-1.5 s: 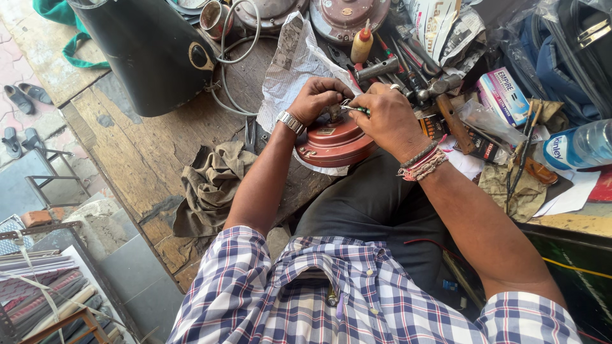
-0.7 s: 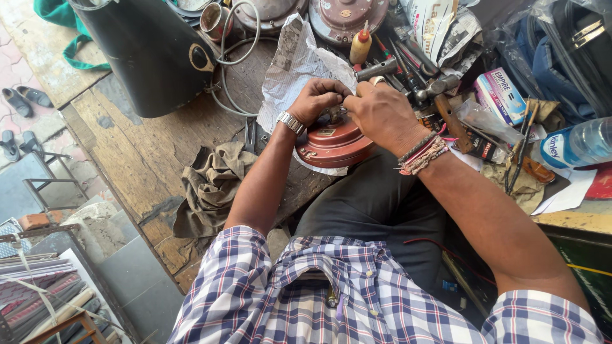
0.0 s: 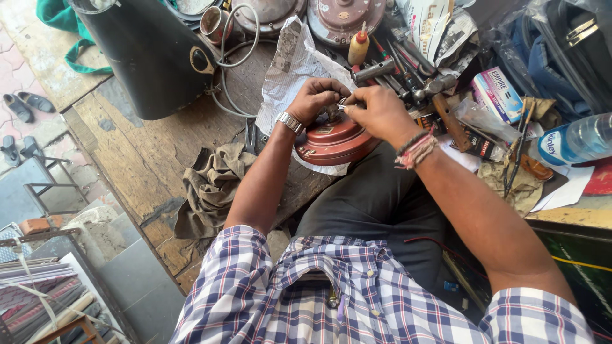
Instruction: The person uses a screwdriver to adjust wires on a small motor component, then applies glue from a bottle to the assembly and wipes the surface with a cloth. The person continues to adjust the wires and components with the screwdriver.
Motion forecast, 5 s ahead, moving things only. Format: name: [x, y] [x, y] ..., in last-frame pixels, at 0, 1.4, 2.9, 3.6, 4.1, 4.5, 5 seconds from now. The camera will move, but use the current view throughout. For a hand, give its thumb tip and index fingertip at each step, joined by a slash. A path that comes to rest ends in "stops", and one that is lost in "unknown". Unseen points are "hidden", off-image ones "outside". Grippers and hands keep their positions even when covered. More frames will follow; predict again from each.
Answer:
red-brown round fan motor with white capacitor: [333, 140] [331, 141] [328, 136] [323, 127] [324, 126] [321, 131] [320, 126]
small green-handled screwdriver: [345, 107] [346, 112] hidden hidden [365, 127] [372, 143] [369, 142]
left hand: [339, 96]/[350, 93] [340, 97]/[350, 94] [334, 117]/[343, 101] [320, 135]/[310, 97] [316, 138]/[316, 93] [312, 123]/[343, 103] [313, 106]/[297, 100]
right hand: [345, 108]/[348, 101] [346, 117]/[352, 116] [379, 133]/[377, 125] [334, 114]/[335, 118] [351, 121]/[349, 122] [356, 136]/[356, 132] [355, 137]/[354, 134]

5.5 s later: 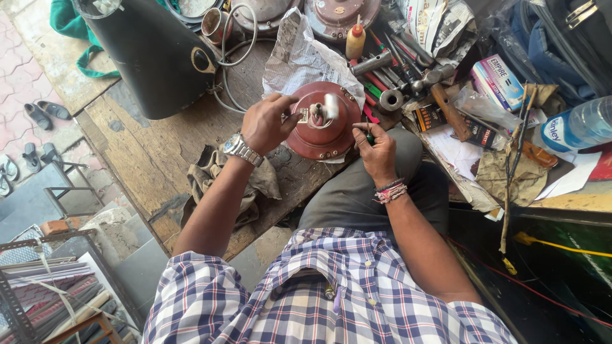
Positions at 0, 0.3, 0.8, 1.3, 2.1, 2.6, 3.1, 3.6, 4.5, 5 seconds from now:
small green-handled screwdriver: [369, 135] [370, 135] [367, 135] [350, 148] [416, 68] [405, 69] [393, 70] [380, 71] stops
yellowish squeeze bottle with red cap: [355, 42] [355, 42] [355, 42] [355, 42] [355, 42] [355, 44] [373, 36] [374, 136] [369, 107] [367, 104]
left hand: [299, 116]/[297, 100] [315, 117]/[318, 105] [325, 113]/[316, 111] [325, 111]/[314, 110] [322, 116]/[321, 113] [316, 126]/[327, 112] [305, 170]/[296, 162] [298, 141]/[303, 148] [310, 116]/[313, 129] [310, 115]/[313, 127]
right hand: [354, 130]/[355, 126] [355, 130]/[356, 127] [352, 132]/[353, 129] [333, 148]/[337, 118] [410, 75]/[418, 47] [351, 64]/[367, 39] [373, 45]/[388, 29] [377, 145]/[390, 129] [363, 118]/[377, 100] [360, 115]/[375, 96]

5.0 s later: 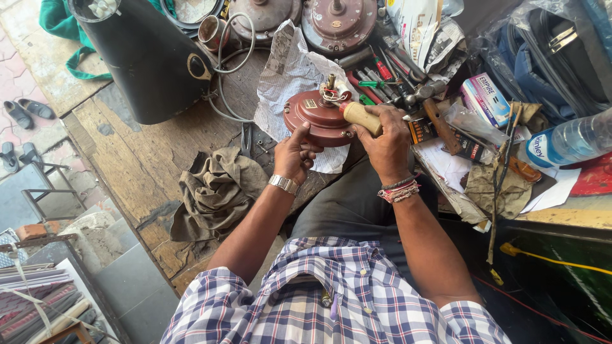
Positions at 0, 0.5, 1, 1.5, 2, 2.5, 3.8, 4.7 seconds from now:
red-brown round fan motor with white capacitor: [318, 118] [319, 122] [320, 125] [322, 129] [325, 131] [323, 131] [325, 129] [320, 128]
yellowish squeeze bottle with red cap: [362, 117] [365, 116] [376, 131] [390, 138] [382, 142] [381, 141] [365, 120] [380, 143]
right hand: [354, 126]/[369, 108] [356, 126]/[369, 108] [370, 136]/[386, 124] [399, 145]/[407, 136] [390, 148]/[398, 136] [393, 147]/[393, 134] [368, 132]/[378, 113] [382, 153]/[392, 135]

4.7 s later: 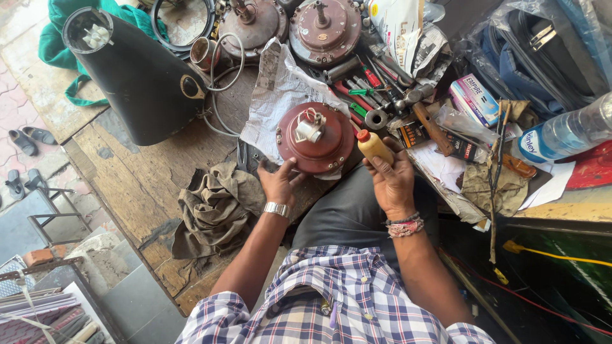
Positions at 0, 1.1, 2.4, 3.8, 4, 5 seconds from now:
red-brown round fan motor with white capacitor: [315, 138] [309, 129] [325, 130] stops
yellowish squeeze bottle with red cap: [374, 149] [355, 117] [404, 96] [379, 51] stops
olive-brown cloth rag: [217, 207] [217, 207] [217, 207] [277, 161] [305, 172] [271, 150]
left hand: [293, 160]/[265, 157] [293, 129]/[274, 137] [275, 163]/[236, 150] [297, 183]/[289, 150] [318, 214]/[313, 167] [257, 169]/[269, 142]
right hand: [377, 158]/[386, 140] [347, 127]/[368, 104] [395, 102]/[429, 76] [296, 157]/[278, 165] [299, 152]/[284, 164] [273, 171]/[279, 138]

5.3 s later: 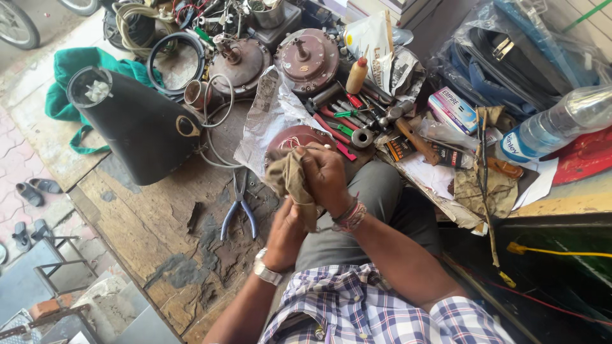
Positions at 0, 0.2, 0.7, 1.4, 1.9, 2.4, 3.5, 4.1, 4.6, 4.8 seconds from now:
red-brown round fan motor with white capacitor: [300, 141] [300, 141] [300, 141] [300, 141] [300, 141] [300, 141] [300, 141] [300, 162] stops
olive-brown cloth rag: [291, 180] [275, 169] [280, 190] [286, 184] [266, 209] [267, 193] [169, 191] [198, 219] stops
left hand: [294, 209]/[307, 187] [295, 214]/[301, 208] [272, 233]/[304, 194] [287, 205]/[299, 189] [296, 232]/[302, 215] [295, 198]/[294, 182] [173, 199]/[155, 207] [301, 176]/[280, 147] [265, 139]/[259, 110] [261, 151]/[248, 128]
right hand: [298, 145]/[292, 156] [279, 190]/[277, 179] [284, 174]/[285, 180] [281, 164]/[280, 165] [266, 214]/[265, 205] [270, 200]/[267, 174] [287, 214]/[284, 205] [342, 201]/[339, 196] [333, 211]/[330, 205] [333, 211]/[331, 205]

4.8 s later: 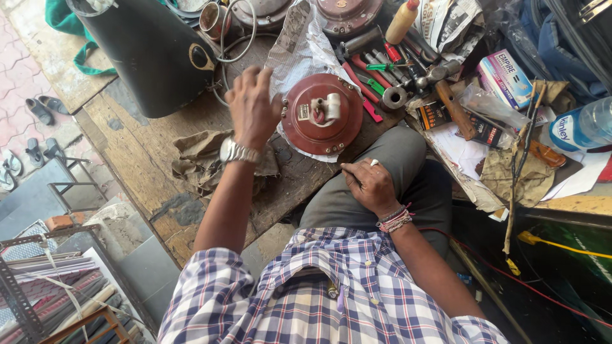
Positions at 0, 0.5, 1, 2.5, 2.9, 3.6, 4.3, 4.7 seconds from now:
olive-brown cloth rag: [202, 161] [231, 159] [279, 118] [290, 103] [275, 135] [165, 160] [220, 163] [181, 178]
left hand: [278, 98]/[267, 69] [227, 165]/[225, 145] [340, 148]/[311, 106] [286, 107]/[283, 99] [318, 168]/[317, 135] [140, 148]/[122, 145] [216, 155]/[206, 136] [153, 161]/[138, 143]
right hand: [345, 173]/[344, 166] [344, 173]/[343, 166] [346, 172]/[345, 166] [328, 167]/[342, 131] [333, 178]/[337, 142] [336, 169]/[341, 138] stops

